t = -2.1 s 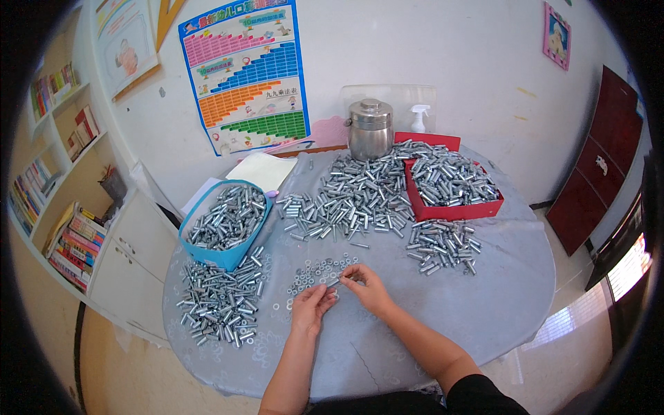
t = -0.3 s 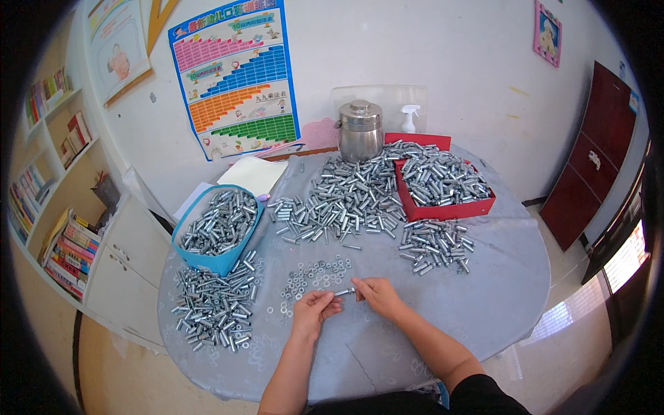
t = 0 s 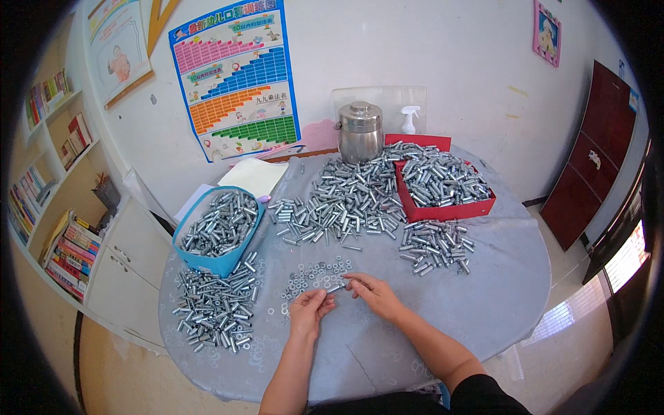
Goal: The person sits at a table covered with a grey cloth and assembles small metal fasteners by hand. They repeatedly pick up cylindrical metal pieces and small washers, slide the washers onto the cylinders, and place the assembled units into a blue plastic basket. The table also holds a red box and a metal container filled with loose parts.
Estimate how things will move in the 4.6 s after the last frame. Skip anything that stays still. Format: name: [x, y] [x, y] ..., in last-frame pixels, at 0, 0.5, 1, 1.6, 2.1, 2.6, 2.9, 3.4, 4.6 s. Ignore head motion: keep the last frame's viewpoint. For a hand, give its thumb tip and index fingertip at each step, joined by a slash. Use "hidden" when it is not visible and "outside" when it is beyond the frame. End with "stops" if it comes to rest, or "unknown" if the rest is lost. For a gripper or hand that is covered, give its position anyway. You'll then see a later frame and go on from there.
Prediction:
silver expansion bolt: [335, 288] [339, 290] [440, 245] hidden hidden hidden hidden hidden hidden
silver cylindrical bolt sleeve: hidden hidden hidden hidden hidden hidden [347, 271] [325, 286] [316, 290]
threaded steel bolt: [353, 248] [353, 248] [353, 248] [353, 248] [361, 243] [368, 239] [356, 284] [346, 279] hidden
left hand: [321, 291]/[323, 292] [326, 292]/[326, 291] [312, 288]/[315, 285] [309, 287]/[313, 285] [308, 286]/[313, 285] [312, 287]/[317, 285] [328, 289]/[329, 285] [329, 293]/[325, 286] [324, 290]/[317, 282]
right hand: [354, 284]/[349, 289] [352, 285]/[347, 283] [431, 243]/[436, 240] [380, 245]/[382, 238] [373, 238]/[377, 234] [379, 240]/[380, 236] [354, 275]/[353, 274] [355, 277]/[352, 275] [371, 320]/[371, 311]

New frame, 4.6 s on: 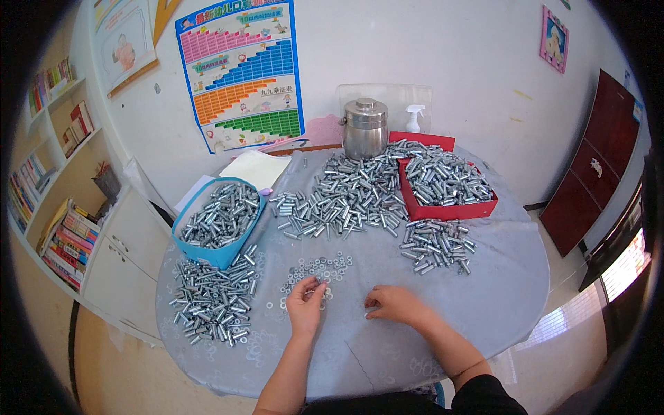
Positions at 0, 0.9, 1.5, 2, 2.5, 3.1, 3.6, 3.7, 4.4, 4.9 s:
flat silver washer: hidden hidden hidden hidden [361, 304] [325, 284] hidden hidden hidden hidden
left hand: [324, 285]/[317, 277] [309, 281]/[301, 275] [308, 281]/[301, 276] [309, 282]/[301, 277] [308, 280]/[302, 279] [307, 282]/[306, 283] [305, 282]/[306, 283] [303, 281]/[304, 282] [309, 284]/[309, 284] [315, 285]/[316, 286]
right hand: [370, 317]/[370, 308] [371, 322]/[368, 309] [373, 321]/[368, 309] [374, 321]/[369, 308] [366, 313]/[363, 303] [330, 284]/[330, 278] [333, 268]/[331, 263] [336, 273]/[335, 268] stops

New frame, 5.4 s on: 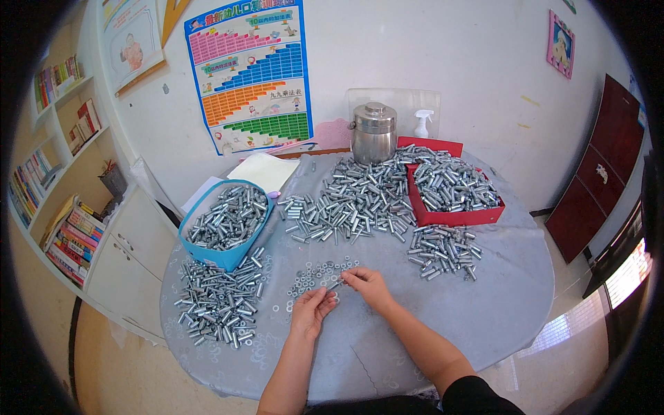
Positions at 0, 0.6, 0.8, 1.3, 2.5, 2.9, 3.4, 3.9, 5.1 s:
silver cylindrical bolt sleeve: [333, 287] [327, 287] [331, 287] [328, 284] [334, 286] [328, 286] [330, 285] [387, 250] hidden
right hand: [345, 275]/[341, 277] [347, 281]/[353, 273] [348, 281]/[353, 274] [341, 284]/[339, 274] [350, 273]/[347, 282] [350, 271]/[341, 283] [350, 273]/[346, 281] [388, 256]/[390, 247] [391, 229]/[392, 222]

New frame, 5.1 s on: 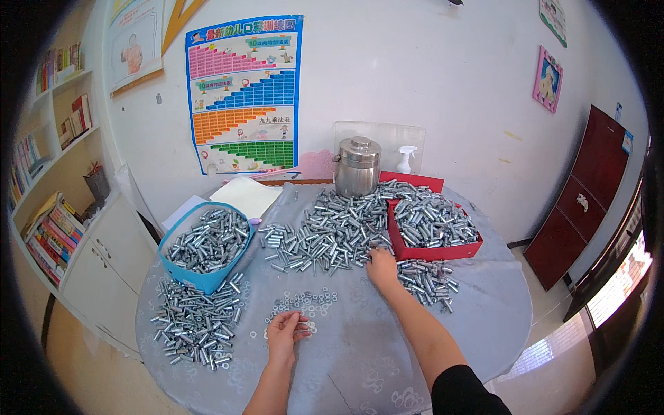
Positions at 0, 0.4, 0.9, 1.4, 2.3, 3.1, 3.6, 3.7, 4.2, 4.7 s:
silver cylindrical bolt sleeve: hidden [337, 298] [332, 304] [330, 309] [323, 319] [302, 311] [303, 314] [306, 314] [309, 316] [300, 313]
right hand: [368, 262]/[370, 255] [340, 301]/[340, 295] [335, 306]/[332, 298] [330, 312]/[330, 297] [326, 324]/[325, 316] [328, 315]/[328, 310] [324, 317]/[327, 311] [325, 311]/[326, 307] [325, 310]/[324, 307] [315, 320]/[314, 309]

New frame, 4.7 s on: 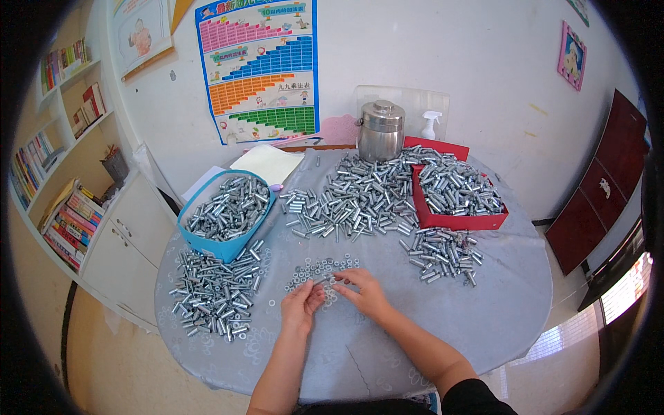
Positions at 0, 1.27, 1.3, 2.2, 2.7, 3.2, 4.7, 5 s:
silver cylindrical bolt sleeve: [321, 281] [328, 286] [328, 286] [321, 279] [328, 283] [332, 284] [469, 237] hidden
right hand: [336, 288]/[335, 276] [344, 285]/[342, 279] [343, 286]/[342, 279] [359, 277]/[361, 270] [343, 285]/[342, 274] [345, 283]/[345, 276] [465, 237]/[470, 235] [456, 234]/[457, 230]

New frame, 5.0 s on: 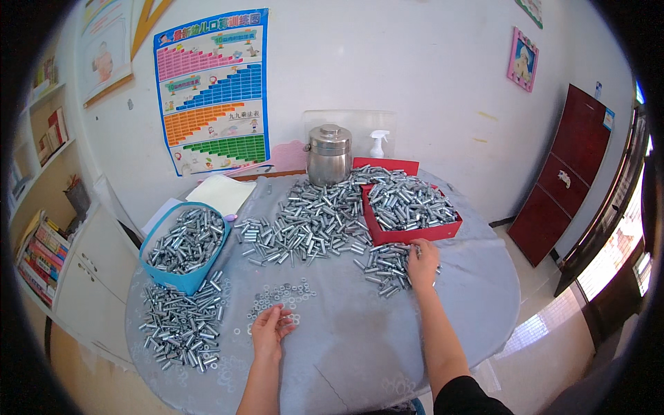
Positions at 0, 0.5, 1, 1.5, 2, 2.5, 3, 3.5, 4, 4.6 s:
silver cylindrical bolt sleeve: hidden hidden hidden [292, 304] [305, 293] [295, 304] [275, 314] [281, 316] [286, 319] [282, 305]
left hand: [276, 309]/[281, 306] [277, 308]/[282, 305] [278, 309]/[283, 305] [285, 309]/[286, 303] [282, 308]/[286, 309] [284, 307]/[291, 315] [266, 306]/[273, 312] [269, 308]/[276, 314] [275, 310]/[282, 316] [275, 309]/[278, 307]
right hand: [411, 247]/[412, 243] [359, 255]/[361, 250] [319, 257]/[317, 253] [295, 309]/[293, 303] [307, 297]/[303, 283] [298, 308]/[297, 295] [300, 314]/[300, 305] [297, 309]/[300, 307] [297, 313]/[295, 307] [308, 299]/[306, 291]

